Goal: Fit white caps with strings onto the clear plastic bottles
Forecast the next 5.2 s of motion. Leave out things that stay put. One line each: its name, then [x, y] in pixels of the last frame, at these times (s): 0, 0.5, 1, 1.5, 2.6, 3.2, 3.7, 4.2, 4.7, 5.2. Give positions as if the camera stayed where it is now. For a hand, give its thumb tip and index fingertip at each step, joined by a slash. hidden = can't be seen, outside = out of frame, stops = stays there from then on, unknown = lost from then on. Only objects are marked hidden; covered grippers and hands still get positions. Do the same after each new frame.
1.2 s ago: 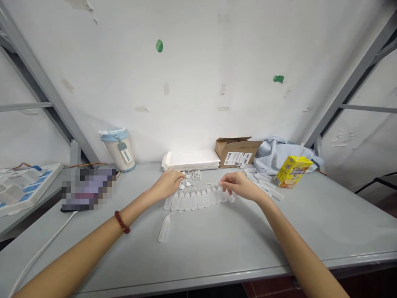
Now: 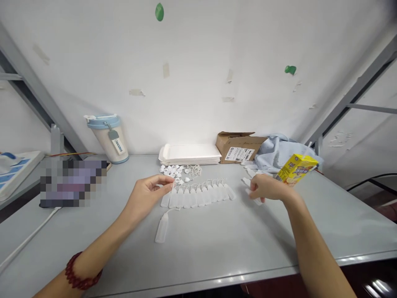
clear plastic bottle: [254, 197] [204, 209] [195, 212] [192, 209] [194, 207] [190, 202] [192, 205] [189, 214] [174, 242] [171, 233]
white cap with string: [171, 190] [181, 203] [186, 210] [194, 207] [188, 199] [187, 198] [192, 195] [191, 201] [185, 205] [179, 208]
left hand: [174, 184]/[173, 183] [190, 197]/[191, 199] [193, 204]/[193, 203] [191, 202]/[193, 200] [194, 207]/[197, 207] [192, 202]/[185, 207] [195, 213]/[197, 199] [193, 224]/[196, 203] [170, 259]/[184, 231] [170, 246]/[182, 223]
right hand: [253, 197]/[256, 195] [197, 199]/[201, 202] [186, 225]/[185, 209] [191, 216]/[184, 202] [196, 211]/[194, 195] [187, 220]/[190, 196] [191, 209]/[186, 202] [191, 212]/[184, 214] [186, 237]/[180, 238] [188, 238]/[179, 227]

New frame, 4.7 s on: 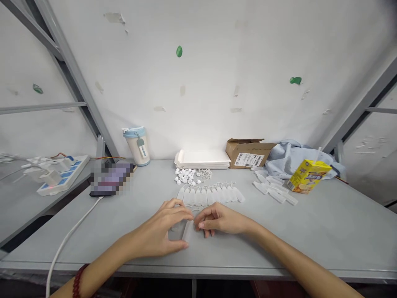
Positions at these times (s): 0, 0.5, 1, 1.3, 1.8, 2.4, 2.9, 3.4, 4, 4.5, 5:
clear plastic bottle: [187, 231] [185, 224] stops
clear plastic bottle: hidden hidden hidden hidden hidden hidden hidden hidden [260, 186] [257, 178] [215, 193]
white cap with string: [197, 201] [192, 205] [187, 208] stops
white cap with string: hidden hidden hidden hidden hidden hidden hidden hidden [207, 164] [199, 165] [204, 186]
left hand: [184, 244]/[196, 222] [184, 234]/[194, 216] [181, 237]/[186, 210] [182, 237]/[186, 211] [182, 242]/[187, 212] [182, 238]/[185, 210] [195, 180]/[198, 181] [208, 175]/[213, 176] [206, 161]/[207, 162] [200, 163]/[201, 160] [205, 188]/[202, 187]
right hand: [198, 227]/[193, 229] [200, 227]/[192, 220] [201, 229]/[190, 220] [200, 231]/[189, 220] [201, 235]/[189, 221] [201, 228]/[196, 227] [238, 175]/[243, 183] [255, 174]/[252, 176] [261, 184]/[258, 182] [254, 180]/[252, 178] [214, 195]/[210, 188]

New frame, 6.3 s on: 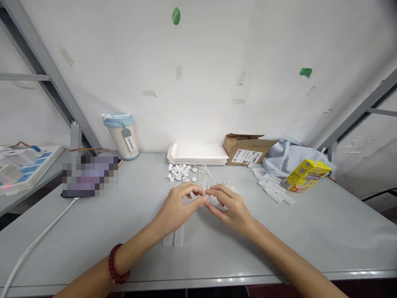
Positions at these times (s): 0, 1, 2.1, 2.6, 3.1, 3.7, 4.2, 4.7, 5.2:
clear plastic bottle: [211, 198] [209, 197] [201, 228] [198, 229] [198, 231] [199, 230] [201, 232] [199, 230] [193, 226]
white cap with string: [204, 190] [203, 190] [217, 218] [206, 216] [202, 216] [199, 214] [201, 215] [200, 213] [194, 212]
left hand: [206, 196]/[206, 198] [205, 194]/[205, 195] [194, 238]/[205, 228] [203, 238]/[196, 225] [205, 237]/[189, 240] [206, 237]/[185, 242] [201, 244]/[203, 214] [199, 241]/[203, 222] [187, 235]/[195, 220]
right hand: [209, 202]/[204, 195] [205, 200]/[203, 193] [197, 234]/[199, 222] [201, 236]/[197, 227] [202, 236]/[195, 220] [201, 233]/[195, 212] [202, 227]/[195, 209] [199, 226]/[193, 209] [190, 238]/[186, 216]

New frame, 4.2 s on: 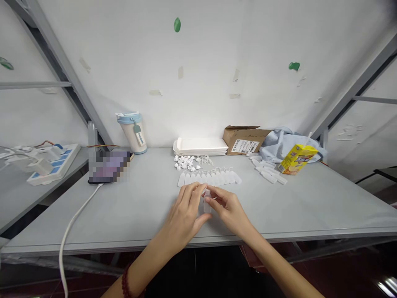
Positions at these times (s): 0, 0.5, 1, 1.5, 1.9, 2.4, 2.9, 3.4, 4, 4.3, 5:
clear plastic bottle: [207, 203] [205, 202] [200, 200] [199, 206] [196, 204] stops
white cap with string: [206, 191] [205, 191] [200, 190] [198, 193] [197, 191] stops
white cap with string: hidden hidden hidden hidden hidden hidden hidden hidden [208, 153] [206, 150] [192, 155]
pile of clear plastic bottles: [269, 171] [269, 171] [269, 171] [269, 171] [269, 171] [269, 171] [269, 171] [269, 171] [264, 165] [260, 163] [247, 158]
left hand: [207, 212]/[208, 187] [206, 210]/[208, 194] [196, 206]/[202, 194] [200, 216]/[199, 203] [197, 212]/[198, 200] [193, 209]/[194, 195] [195, 167]/[197, 168] [209, 159]/[213, 159] [206, 151]/[209, 152] [206, 149]/[209, 150] [192, 155]/[193, 157]
right hand: [207, 197]/[201, 186] [205, 198]/[199, 187] [198, 207]/[194, 193] [199, 217]/[194, 206] [200, 216]/[193, 201] [202, 218]/[195, 197] [249, 159]/[246, 160] [261, 161]/[257, 159] [266, 168]/[274, 163] [254, 176]/[266, 159] [241, 166]/[252, 157]

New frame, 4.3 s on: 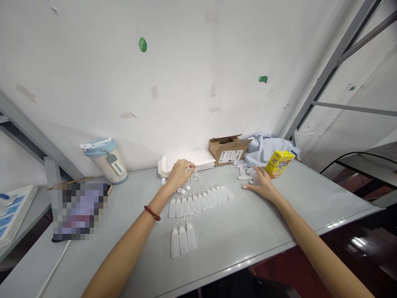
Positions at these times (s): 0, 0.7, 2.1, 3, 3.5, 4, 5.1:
clear plastic bottle: hidden hidden [237, 175] [207, 197] [208, 199] stops
white cap with string: [194, 170] [180, 180] [184, 183] [197, 194] [199, 195] [201, 197] [205, 193]
pile of clear plastic bottles: [247, 174] [236, 172] [226, 173] stops
left hand: [194, 169]/[197, 169] [180, 181]/[182, 181] [186, 184]/[185, 183] [199, 193]/[200, 193] [203, 196]/[204, 195] [205, 197]/[207, 197] [210, 208]/[209, 194]
right hand: [243, 186]/[251, 166] [230, 178]/[239, 166] [230, 172]/[228, 166] [210, 201]/[203, 191] [210, 203]/[201, 194] [208, 204]/[201, 195] [206, 200]/[205, 195]

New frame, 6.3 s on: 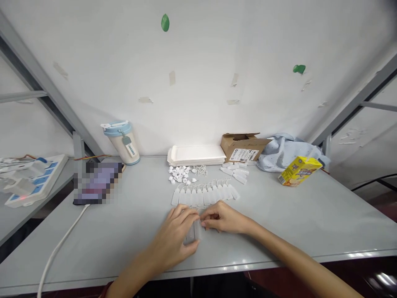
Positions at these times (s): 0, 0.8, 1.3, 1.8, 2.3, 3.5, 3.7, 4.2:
clear plastic bottle: hidden hidden hidden hidden [244, 175] [211, 192] stops
white cap with string: hidden hidden hidden hidden [204, 167] [202, 182] [201, 182] [206, 182]
left hand: [194, 238]/[203, 222] [193, 237]/[202, 220] [194, 211]/[199, 203] [204, 174]/[205, 176] [207, 167]/[207, 173] [204, 188]/[207, 191] [203, 190]/[206, 191] [204, 193]/[212, 190]
right hand: [202, 224]/[199, 228] [202, 227]/[198, 224] [210, 208]/[207, 210] [242, 172]/[239, 170] [240, 177]/[239, 173] [211, 196]/[208, 190] [212, 196]/[208, 190] [213, 196]/[208, 184]

